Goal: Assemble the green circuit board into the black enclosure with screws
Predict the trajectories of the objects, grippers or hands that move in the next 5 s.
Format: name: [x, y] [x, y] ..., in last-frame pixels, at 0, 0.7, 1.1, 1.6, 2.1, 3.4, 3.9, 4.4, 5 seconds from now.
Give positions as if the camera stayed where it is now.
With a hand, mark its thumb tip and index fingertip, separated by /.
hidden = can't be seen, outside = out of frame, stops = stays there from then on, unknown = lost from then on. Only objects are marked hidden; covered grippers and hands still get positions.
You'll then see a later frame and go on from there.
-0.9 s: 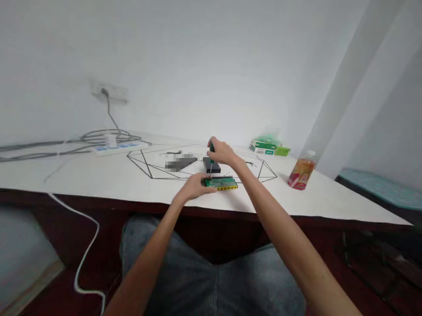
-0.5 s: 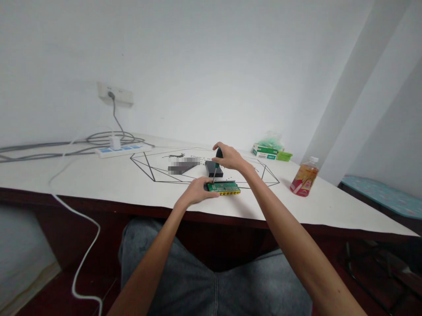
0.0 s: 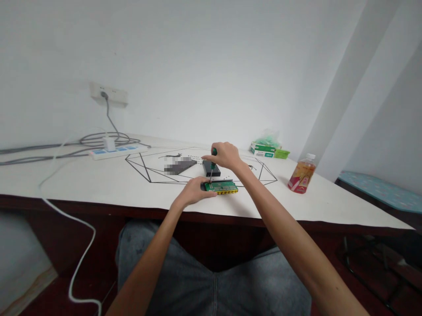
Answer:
right hand: [206, 155]/[213, 155] [211, 154]/[210, 151] [211, 160]/[210, 151] [212, 157]/[214, 154] [212, 156]/[215, 150] [210, 156]/[215, 151] [212, 159]/[216, 158] [206, 159]/[212, 152] [213, 163]/[216, 156]

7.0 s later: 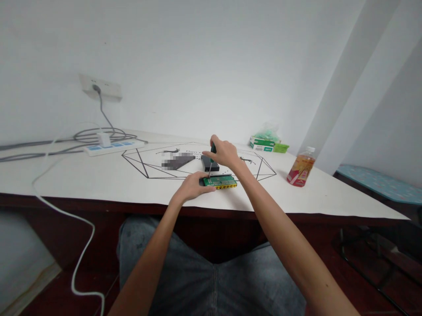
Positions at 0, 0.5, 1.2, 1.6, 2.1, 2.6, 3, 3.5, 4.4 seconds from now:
green-handled screwdriver: [213, 154] [215, 155] [232, 165] [231, 165] [233, 166] [230, 166] [230, 167] [232, 165] [238, 154]
left hand: [216, 189]/[212, 178] [215, 189]/[210, 177] [215, 191]/[207, 169] [214, 190]/[209, 170] [206, 175]/[205, 174] [204, 177]/[205, 178] [203, 177]/[205, 177] [208, 178]/[206, 171] [214, 191]/[211, 179]
right hand: [208, 152]/[211, 145] [211, 155]/[214, 149] [231, 162]/[235, 160] [229, 163]/[232, 160] [232, 161]/[238, 161] [229, 163]/[235, 162] [228, 163]/[234, 161] [230, 161]/[237, 158] [233, 149]/[238, 144]

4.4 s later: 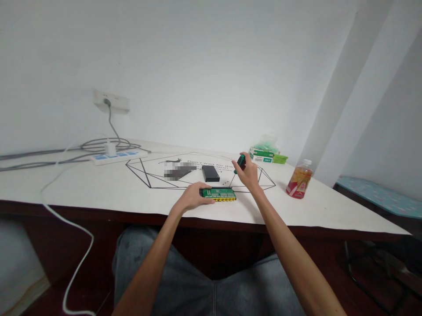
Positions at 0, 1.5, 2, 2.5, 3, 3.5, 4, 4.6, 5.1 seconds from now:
green-handled screwdriver: [239, 165] [228, 165] [232, 165] [237, 166] [234, 166] [233, 165] [231, 166] [230, 166] [233, 167]
right hand: [234, 161]/[239, 155] [221, 162]/[225, 158] [226, 161]/[232, 160] [231, 161]/[237, 162] [228, 164]/[232, 161] [228, 161]/[233, 159] [228, 163]/[231, 158] [226, 165]/[228, 160] [227, 165]/[230, 161]

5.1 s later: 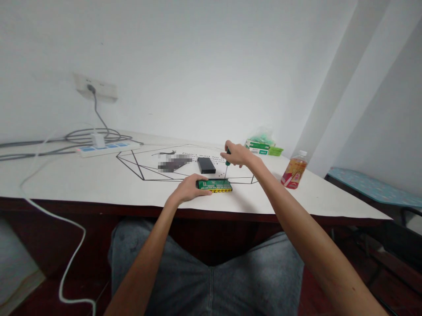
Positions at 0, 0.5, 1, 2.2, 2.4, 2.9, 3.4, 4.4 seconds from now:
green-handled screwdriver: [228, 158] [232, 158] [232, 158] [234, 160] [233, 160] [232, 159] [234, 158] [243, 180]
left hand: [211, 193]/[206, 181] [211, 192]/[207, 181] [211, 192]/[207, 181] [211, 193]/[207, 182] [211, 193]/[207, 182] [211, 193]/[207, 182] [210, 192]/[207, 181] [209, 175]/[207, 177]
right hand: [222, 156]/[225, 153] [229, 156]/[229, 149] [228, 156]/[231, 150] [230, 157]/[233, 150] [229, 159]/[233, 152] [229, 153]/[232, 151] [231, 157]/[231, 153] [240, 179]/[244, 178]

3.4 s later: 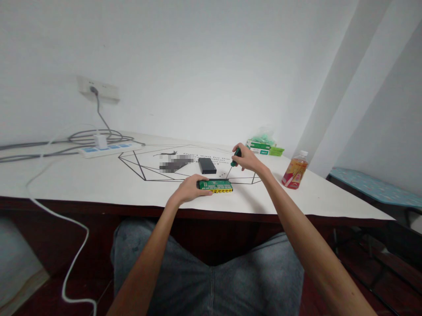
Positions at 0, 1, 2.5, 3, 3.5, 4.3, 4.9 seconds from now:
green-handled screwdriver: [235, 159] [244, 180] [254, 184] stops
green circuit board with yellow ports on black base: [216, 185] [216, 177] [236, 166] [226, 171] stops
black enclosure cover: [207, 166] [207, 166] [210, 156] [213, 168] [212, 170] [213, 170] [216, 171]
left hand: [212, 193]/[208, 181] [210, 175]/[209, 177] [215, 155]/[209, 159] [218, 159]/[222, 165] [218, 160]/[222, 166] [219, 159]/[223, 167] [225, 166]/[225, 167]
right hand: [232, 158]/[232, 153] [241, 180]/[245, 178] [239, 163]/[240, 174] [233, 164]/[232, 178] stops

